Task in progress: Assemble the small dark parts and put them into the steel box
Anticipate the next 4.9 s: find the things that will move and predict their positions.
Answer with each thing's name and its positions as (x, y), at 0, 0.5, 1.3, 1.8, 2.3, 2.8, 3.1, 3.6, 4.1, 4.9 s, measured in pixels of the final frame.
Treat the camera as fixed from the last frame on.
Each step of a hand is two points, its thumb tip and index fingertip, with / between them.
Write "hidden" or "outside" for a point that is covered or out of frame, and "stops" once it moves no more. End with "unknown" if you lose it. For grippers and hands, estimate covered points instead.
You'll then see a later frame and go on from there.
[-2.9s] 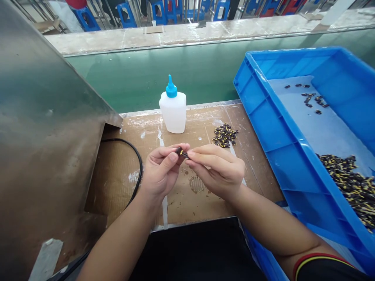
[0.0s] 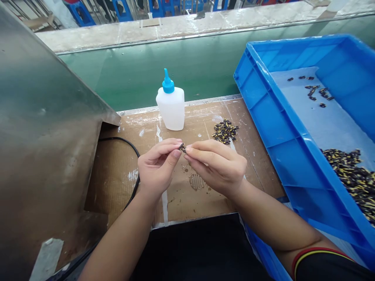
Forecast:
small dark assembly with yellow tip: (183, 148) (183, 148) (186, 148) (186, 149) (188, 157) (190, 174) (190, 171) (192, 170) (172, 150) (182, 153)
thin white-handled tool: hidden hidden hidden hidden hidden hidden hidden hidden (222, 163) (205, 146)
left hand: (181, 151)/(180, 148) (181, 152)/(180, 149) (183, 153)/(183, 148) (183, 154)/(183, 152) (185, 164)/(182, 157) (194, 185)/(189, 171) (193, 183)/(190, 170) (186, 178)/(183, 167) (169, 154)/(164, 148) (183, 150)/(181, 147)
right hand: (189, 156)/(184, 155) (190, 156)/(185, 155) (192, 155)/(190, 160) (192, 155)/(191, 159) (197, 160)/(195, 162) (204, 174)/(200, 174) (204, 172)/(198, 169) (208, 169)/(207, 158) (227, 162)/(220, 161) (210, 148)/(208, 150)

